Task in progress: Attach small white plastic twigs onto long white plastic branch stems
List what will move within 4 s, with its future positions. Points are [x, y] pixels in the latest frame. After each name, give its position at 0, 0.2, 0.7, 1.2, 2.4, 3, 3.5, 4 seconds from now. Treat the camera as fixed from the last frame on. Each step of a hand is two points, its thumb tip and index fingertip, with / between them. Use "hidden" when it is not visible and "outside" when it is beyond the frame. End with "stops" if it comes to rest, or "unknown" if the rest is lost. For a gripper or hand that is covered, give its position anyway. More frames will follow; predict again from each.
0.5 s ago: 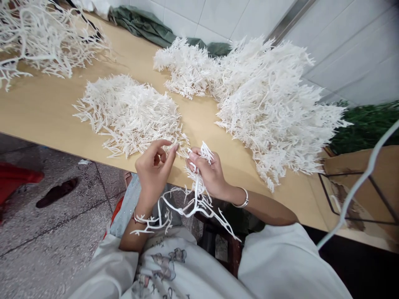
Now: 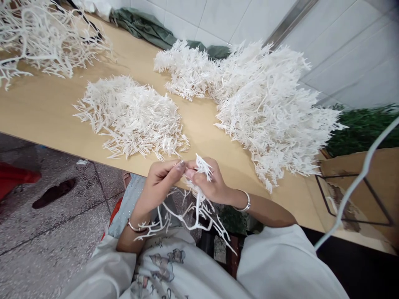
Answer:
long white plastic branch stem: [196, 211] [201, 222] [197, 198] [193, 204] [184, 207] [186, 205] [189, 205] [187, 209]
small white plastic twig: [183, 164] [160, 183] hidden hidden hidden hidden hidden hidden
small white plastic twig: hidden hidden hidden hidden [177, 163] [182, 163] [177, 172] hidden
left hand: [184, 164]/[174, 184] [168, 171]/[162, 188] [169, 150]/[170, 154] [168, 145]/[160, 136] [174, 161]/[174, 171] [182, 168]/[174, 177] [173, 167]/[164, 186] [156, 144]/[153, 163]
right hand: [185, 173]/[203, 182] [191, 199]/[212, 204] [192, 147]/[198, 164] [179, 165]/[195, 175] [171, 183]/[178, 166] [177, 175]/[185, 167] [180, 172]/[183, 179] [180, 180]/[184, 185]

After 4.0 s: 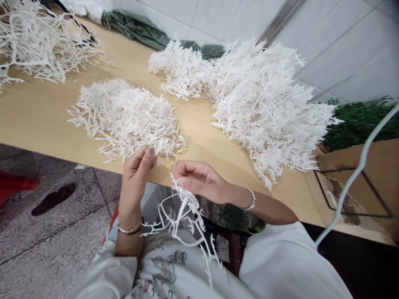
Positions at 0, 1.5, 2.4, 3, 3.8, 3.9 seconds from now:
long white plastic branch stem: [185, 213] [183, 217] [180, 217] [174, 208] [197, 227] [201, 230]
left hand: [152, 147]/[150, 166] [179, 174]/[181, 176] [170, 174]/[173, 178] [174, 170]/[170, 185] [184, 174]/[167, 191] unknown
right hand: [177, 183]/[181, 187] [188, 161]/[190, 154] [182, 175]/[186, 176] [179, 177]/[186, 188] [197, 183]/[211, 189] [202, 186]/[217, 191]

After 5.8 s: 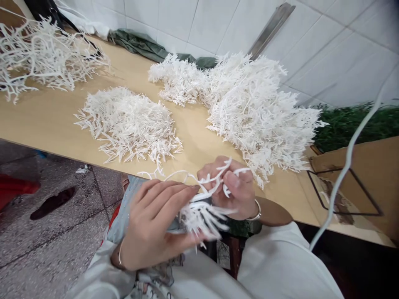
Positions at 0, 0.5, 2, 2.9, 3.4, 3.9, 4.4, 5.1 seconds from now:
long white plastic branch stem: [198, 203] [181, 196] [178, 198] [172, 207] [175, 207] [174, 196] [173, 191] [174, 196]
left hand: [204, 228]/[203, 194] [158, 181]/[159, 206] [174, 181]/[171, 184] [171, 176]/[169, 186] [141, 143]/[142, 160] [149, 143]/[149, 144] [152, 143]/[148, 144] [168, 168]/[160, 186]
right hand: [223, 171]/[218, 192] [171, 211]/[181, 175] [176, 172]/[182, 178] [176, 189]/[187, 190] [177, 186]/[182, 188] [173, 169]/[179, 173] [176, 164]/[180, 169] [169, 177]/[175, 174]

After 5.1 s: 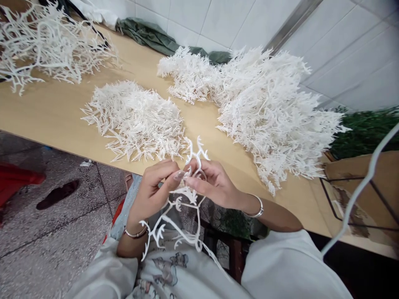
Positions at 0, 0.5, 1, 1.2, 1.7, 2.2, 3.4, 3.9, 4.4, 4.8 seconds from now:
long white plastic branch stem: [187, 204] [187, 211] [194, 215] [197, 214] [193, 199] [195, 192] [201, 203] [203, 204] [195, 214] [191, 200]
small white plastic twig: [185, 175] [188, 188] [189, 182] [189, 179] hidden hidden hidden hidden hidden hidden
left hand: [181, 172]/[171, 191] [182, 175]/[183, 191] unknown
right hand: [183, 183]/[188, 180] [193, 191]/[192, 190] [194, 182]/[196, 185] [197, 181]/[200, 185] [199, 173]/[200, 180] [200, 170]/[204, 173] [188, 194]/[207, 195] [192, 197]/[195, 196] [188, 190]/[192, 207] [186, 187]/[195, 199]

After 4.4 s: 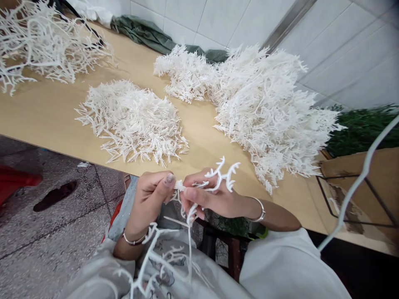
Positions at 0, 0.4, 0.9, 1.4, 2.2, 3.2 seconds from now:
long white plastic branch stem: [190, 216] [186, 201] [208, 229] [214, 238] [196, 212] [203, 169]
left hand: [169, 175]/[163, 203] [174, 176]/[162, 204] [185, 187]/[166, 208] [179, 208]/[167, 223] unknown
right hand: [183, 192]/[187, 208] [182, 188]/[190, 200] [192, 202]/[211, 209] [208, 214]/[221, 223] [218, 171]/[232, 196] [236, 128]/[234, 146]

